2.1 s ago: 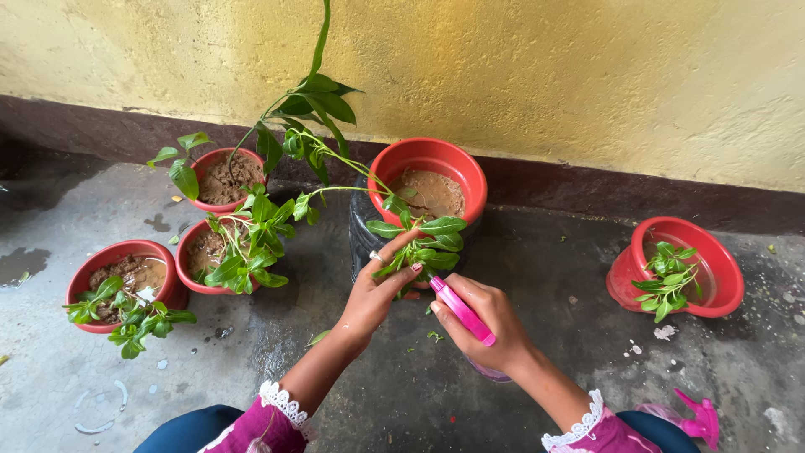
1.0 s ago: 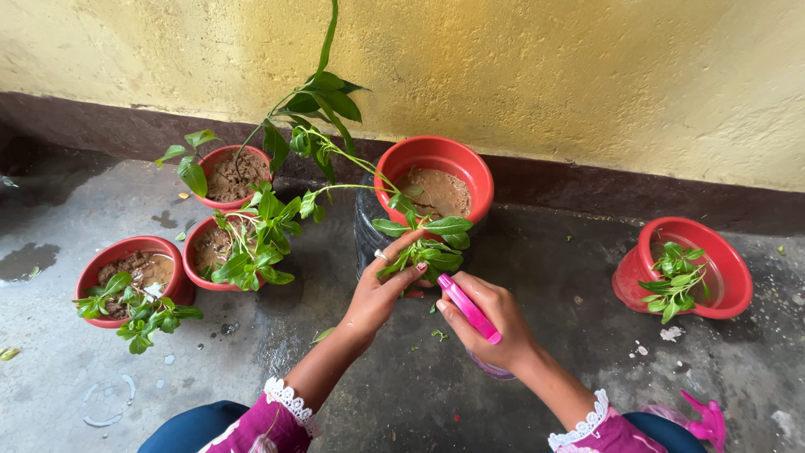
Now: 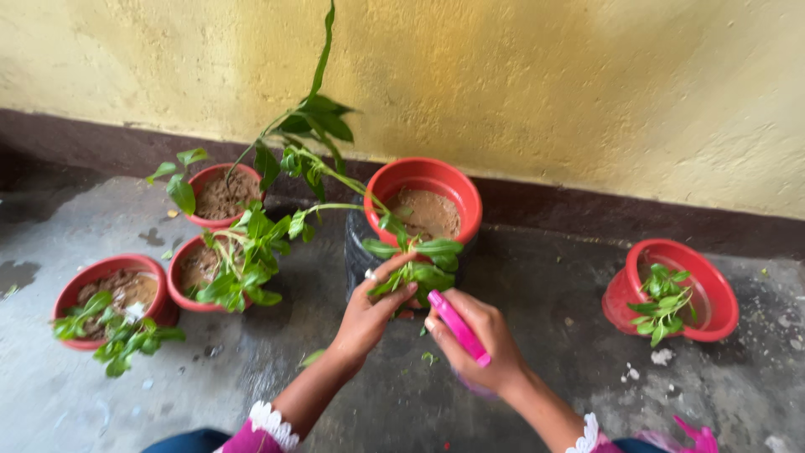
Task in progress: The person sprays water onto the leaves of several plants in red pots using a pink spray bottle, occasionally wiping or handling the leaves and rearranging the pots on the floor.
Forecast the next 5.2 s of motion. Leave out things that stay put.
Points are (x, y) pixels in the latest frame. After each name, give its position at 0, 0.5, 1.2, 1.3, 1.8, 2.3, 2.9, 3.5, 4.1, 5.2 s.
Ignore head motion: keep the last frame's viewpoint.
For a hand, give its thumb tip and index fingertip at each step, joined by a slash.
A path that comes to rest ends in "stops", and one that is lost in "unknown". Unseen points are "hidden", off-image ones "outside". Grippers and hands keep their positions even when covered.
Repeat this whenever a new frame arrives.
pink spray bottle: (467, 342) (469, 335) (468, 338) (468, 338) (480, 328) (487, 348) (507, 343) (499, 335) (498, 347) (496, 338)
leafy green plant stem: (416, 266) (418, 262) (418, 259) (414, 256) (406, 247) (400, 254) (398, 252) (417, 247) stops
left hand: (413, 289)/(414, 254) (413, 286)/(414, 251) (410, 281)/(412, 250) (405, 273)/(406, 242) (395, 263)/(398, 235) (396, 267)/(404, 259) (390, 263)/(395, 254) (401, 247)/(418, 256) (417, 243)/(440, 241) (447, 268)/(435, 239)
right hand: (430, 322)/(432, 311) (431, 315)/(435, 302) (432, 317)/(435, 309) (432, 316)/(436, 313) (444, 302)/(449, 301) (451, 322)/(454, 321) (469, 318)/(473, 317) (466, 310)/(469, 307) (460, 325)/(463, 322) (456, 316)/(464, 313)

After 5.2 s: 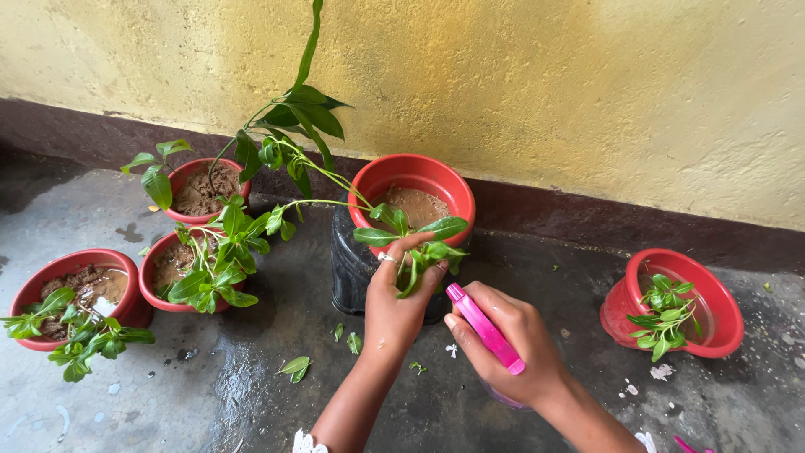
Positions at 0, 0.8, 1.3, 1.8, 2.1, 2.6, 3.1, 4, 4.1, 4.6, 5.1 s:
pink spray bottle: (493, 345) (487, 345) (481, 366) (468, 359) (466, 360) (483, 344) (484, 340) (481, 328) (482, 331) (479, 333) (470, 326)
leafy green plant stem: (415, 248) (401, 261) (423, 258) (402, 271) (388, 273) (390, 271) (391, 275) stops
left hand: (442, 268)/(430, 237) (386, 303)/(377, 257) (425, 318)/(415, 254) (390, 287)/(397, 273) (343, 306)/(355, 279) (360, 298)/(374, 276) (358, 299)/(369, 277) (365, 308)/(375, 287) (366, 307)/(374, 283) (365, 313)/(374, 286) (367, 316)/(373, 289)
right hand: (450, 320)/(459, 317) (445, 319)/(455, 316) (447, 339)/(452, 336) (430, 344)/(435, 336) (421, 347)/(424, 344) (435, 321)/(432, 318) (438, 318)/(441, 312) (471, 286)/(461, 280) (443, 310)/(441, 304) (435, 325)/(439, 313) (439, 324)/(435, 294)

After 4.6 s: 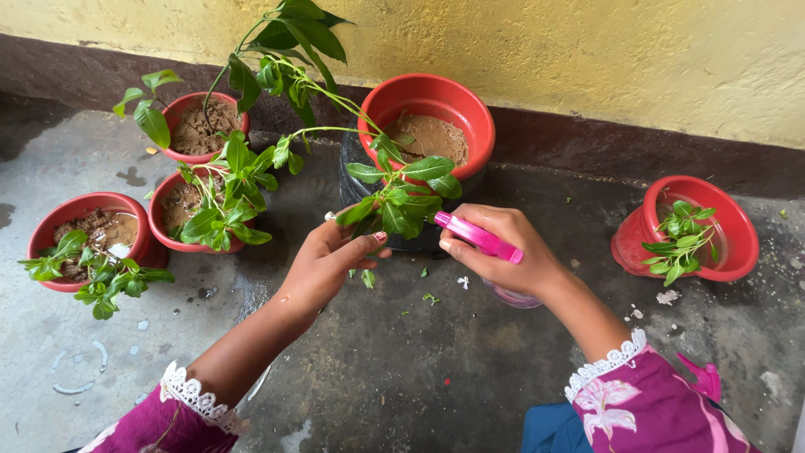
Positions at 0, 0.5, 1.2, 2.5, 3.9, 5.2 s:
pink spray bottle: (494, 255) (484, 249) (459, 254) (483, 269) (479, 264) (488, 256)
leafy green plant stem: (399, 190) (401, 197) (371, 170) (371, 170) (377, 170) (371, 175)
left hand: (373, 237)/(382, 211) (375, 241)/(382, 214) (435, 333)/(391, 219) (351, 227)/(342, 195) (333, 214)/(343, 178) (348, 241)/(327, 169)
right hand: (448, 248)/(451, 236) (452, 248)/(447, 216) (442, 289)/(441, 175) (436, 262)/(439, 248) (435, 253)/(433, 240) (442, 236)/(444, 225)

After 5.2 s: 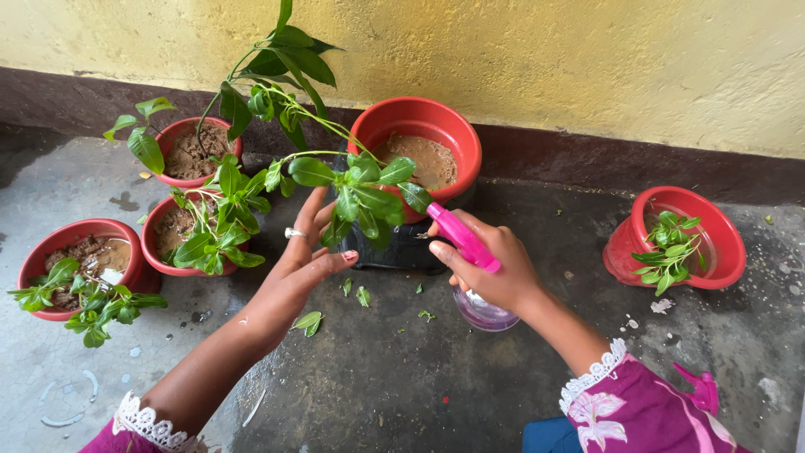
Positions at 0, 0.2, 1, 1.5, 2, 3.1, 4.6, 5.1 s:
pink spray bottle: (477, 266) (470, 270) (471, 274) (472, 272) (462, 286) (451, 267) (447, 264) (441, 273)
leafy green plant stem: (360, 191) (360, 190) (363, 190) (368, 191) (363, 185) (363, 183) (370, 187) (379, 186)
left hand: (340, 255)/(319, 187) (341, 253)/(310, 181) (353, 257)/(310, 166) (351, 266)/(387, 217) (355, 267)/(363, 194) (358, 273)/(366, 198) (359, 255)/(362, 211) (354, 250)/(372, 207)
right hand: (432, 247)/(434, 237) (426, 256)/(428, 246) (429, 265)/(431, 246) (430, 260)/(433, 238) (426, 283)/(425, 260) (413, 255)/(420, 232) (403, 255)/(410, 228) (399, 268)/(407, 240)

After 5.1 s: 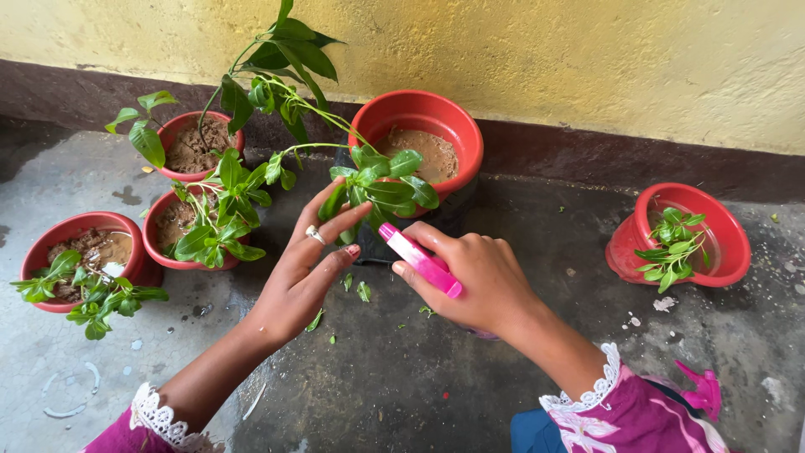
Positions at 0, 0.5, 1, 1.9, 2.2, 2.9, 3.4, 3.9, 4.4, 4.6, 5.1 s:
pink spray bottle: (440, 276) (451, 268) (451, 270) (461, 271) (457, 271) (460, 275) (455, 279) (447, 291) stops
left hand: (351, 253)/(369, 209) (366, 268)/(378, 223) (372, 277)/(384, 233) (374, 283)/(384, 232) (373, 281)/(384, 230) (376, 278)/(349, 188) (376, 284)/(348, 189) (356, 264)/(317, 181) (356, 247)/(316, 187) (368, 260)/(326, 201) (348, 248)/(351, 225)
right hand: (397, 270)/(405, 242) (413, 258)/(418, 227) (411, 260)/(417, 226) (420, 258)/(423, 234) (418, 260)/(423, 234) (423, 263)/(422, 241) (420, 269)/(421, 241) (413, 285)/(410, 260) (414, 285)/(412, 261) (412, 289)/(411, 266) (418, 294)/(410, 269)

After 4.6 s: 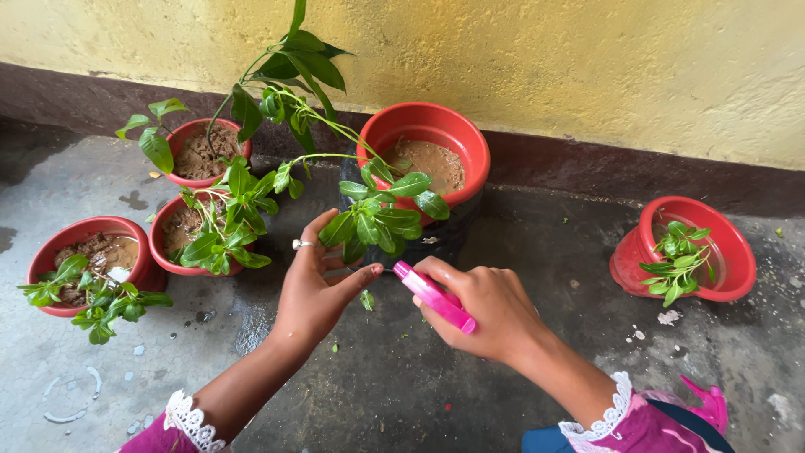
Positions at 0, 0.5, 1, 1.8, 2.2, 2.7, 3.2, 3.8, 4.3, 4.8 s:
pink spray bottle: (453, 303) (454, 306) (453, 307) (459, 304) (463, 301) (461, 305) (466, 300) (478, 295) (466, 302) (462, 300)
leafy green plant stem: (380, 211) (380, 209) (378, 210) (368, 200) (366, 198) (364, 203) (373, 204) (384, 210) (389, 215) (381, 214)
left hand: (375, 271)/(336, 212) (356, 259)/(359, 236) (337, 244)/(351, 236) (351, 247)/(365, 240) (339, 242)/(364, 230) (347, 248)/(301, 206) (362, 255)/(317, 175) (373, 267)/(355, 196) (373, 265)/(352, 195) (360, 249)/(338, 198)
right hand: (419, 302)/(418, 278) (425, 307)/(418, 281) (416, 299)/(416, 277) (418, 294)/(424, 274) (423, 289)/(430, 266) (423, 293)/(424, 272) (422, 288)/(428, 263) (432, 273)/(437, 270) (422, 289)/(424, 266) (420, 287)/(424, 262)

